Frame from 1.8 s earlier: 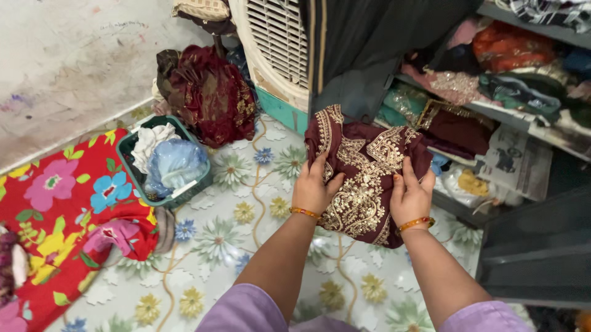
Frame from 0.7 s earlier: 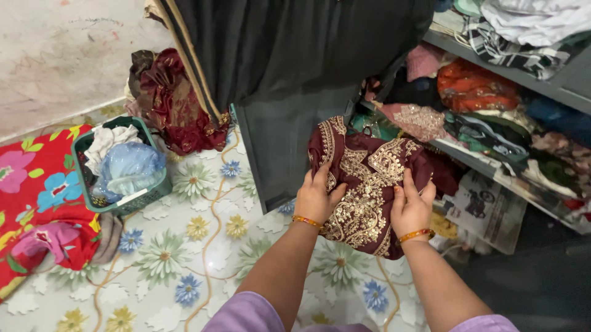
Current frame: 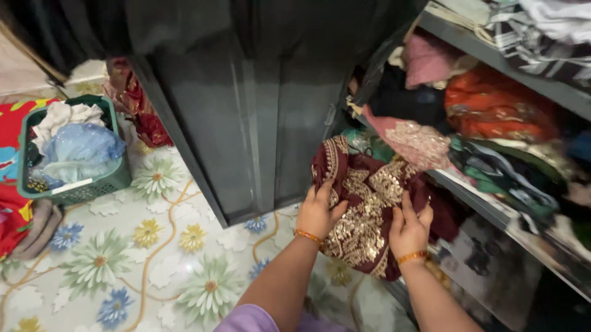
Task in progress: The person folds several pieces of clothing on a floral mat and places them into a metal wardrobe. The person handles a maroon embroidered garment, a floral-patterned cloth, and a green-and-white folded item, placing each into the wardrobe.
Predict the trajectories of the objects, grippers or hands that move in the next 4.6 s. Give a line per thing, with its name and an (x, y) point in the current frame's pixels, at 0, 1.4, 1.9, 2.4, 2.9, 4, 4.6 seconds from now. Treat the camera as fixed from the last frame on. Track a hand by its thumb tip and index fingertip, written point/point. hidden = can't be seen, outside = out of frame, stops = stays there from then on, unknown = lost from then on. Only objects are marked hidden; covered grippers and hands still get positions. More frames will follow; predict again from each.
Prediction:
maroon gold-embroidered garment: (368, 205) (398, 192) (423, 192) (429, 188) (422, 192) (400, 185) (400, 185)
left hand: (345, 204)/(331, 179) (387, 181)/(379, 161) (417, 183)/(410, 164) (417, 179)/(418, 163) (425, 205)/(421, 169) (387, 217)/(383, 177) (365, 201)/(366, 177)
right hand: (395, 210)/(405, 193) (425, 193)/(435, 182) (459, 203)/(469, 196) (470, 198)/(481, 194) (426, 199)/(432, 196) (393, 204)/(409, 185) (381, 205)/(393, 188)

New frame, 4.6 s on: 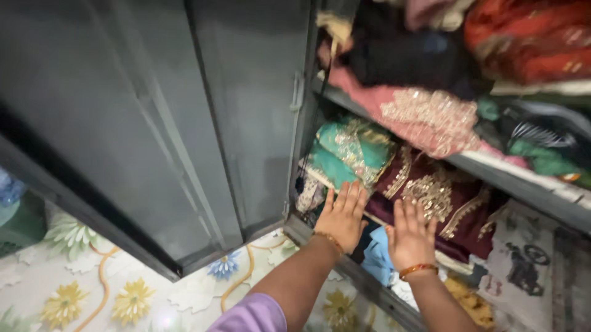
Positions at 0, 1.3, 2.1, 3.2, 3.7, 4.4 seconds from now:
left hand: (365, 223)/(363, 189) outside/(502, 133) unknown
right hand: (387, 226)/(400, 201) outside unknown

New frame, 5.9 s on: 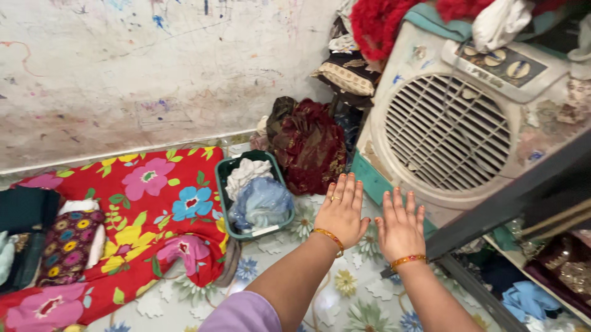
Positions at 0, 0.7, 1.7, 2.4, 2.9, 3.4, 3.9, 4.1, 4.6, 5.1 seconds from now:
left hand: (367, 219)/(357, 181) (315, 212)/(306, 176) (278, 183)/(268, 150) (224, 176)/(213, 143) (216, 168)/(202, 138) (192, 162)/(178, 130) (145, 160)/(132, 127) (138, 159)/(123, 127) (141, 157)/(123, 128) (128, 153)/(110, 126)
right hand: (378, 218)/(388, 194) (332, 212)/(344, 190) (295, 181)/(305, 159) (244, 177)/(254, 155) (236, 167)/(242, 145) (212, 160)/(219, 139) (167, 160)/(174, 139) (163, 160)/(169, 138) (163, 156)/(167, 136) (152, 151)/(154, 130)

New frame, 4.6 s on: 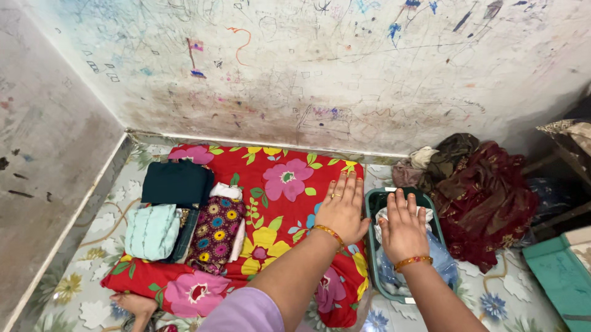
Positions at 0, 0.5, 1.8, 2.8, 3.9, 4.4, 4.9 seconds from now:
left hand: (368, 221)/(357, 179) (354, 209)/(340, 170) (257, 189)/(246, 150) (238, 206)/(227, 182) (246, 241)/(238, 224) (253, 258)/(244, 236) (255, 262)/(244, 236)
right hand: (382, 219)/(392, 194) (369, 207)/(377, 182) (276, 191)/(286, 166) (256, 201)/(262, 182) (250, 236)/(253, 219) (250, 239)/(253, 224) (255, 227)/(271, 224)

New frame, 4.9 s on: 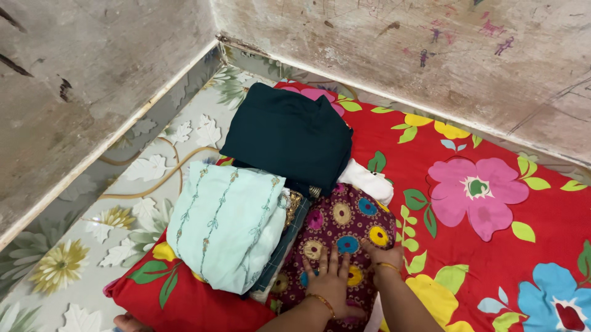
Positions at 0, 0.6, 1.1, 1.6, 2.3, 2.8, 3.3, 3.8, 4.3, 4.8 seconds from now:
purple floral-patterned cloth: (342, 247) (358, 253) (378, 278) (380, 256) (373, 253) (454, 178) hidden hidden hidden hidden
left hand: (364, 317)/(345, 252) (364, 288)/(348, 234) (341, 264)/(352, 242) (345, 250)/(353, 233) (336, 243)/(339, 231) (359, 227)/(365, 204) (449, 198)/(457, 162) outside unknown
right hand: (363, 242)/(390, 244) (377, 234)/(373, 228) (402, 271)/(453, 298) (380, 253)/(370, 230) (384, 257)/(374, 239) (408, 244)/(405, 215) (533, 232)/(526, 181) outside unknown

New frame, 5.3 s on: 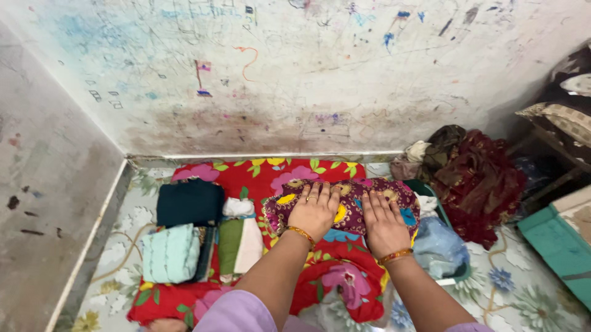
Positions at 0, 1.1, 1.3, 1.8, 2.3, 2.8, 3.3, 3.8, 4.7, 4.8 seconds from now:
purple floral-patterned cloth: (344, 208) (430, 233) (455, 240) (496, 263) (510, 286) (569, 319) outside outside outside outside
left hand: (331, 207)/(335, 185) (419, 232)/(422, 211) (443, 241)/(445, 219) (482, 261)/(481, 240) (494, 282)/(497, 259) (553, 316)/(551, 290) outside outside outside outside
right hand: (372, 218)/(367, 194) (462, 251)/(458, 224) (489, 257)/(481, 230) (529, 282)/(519, 253) (545, 309)/(539, 279) outside outside outside outside outside

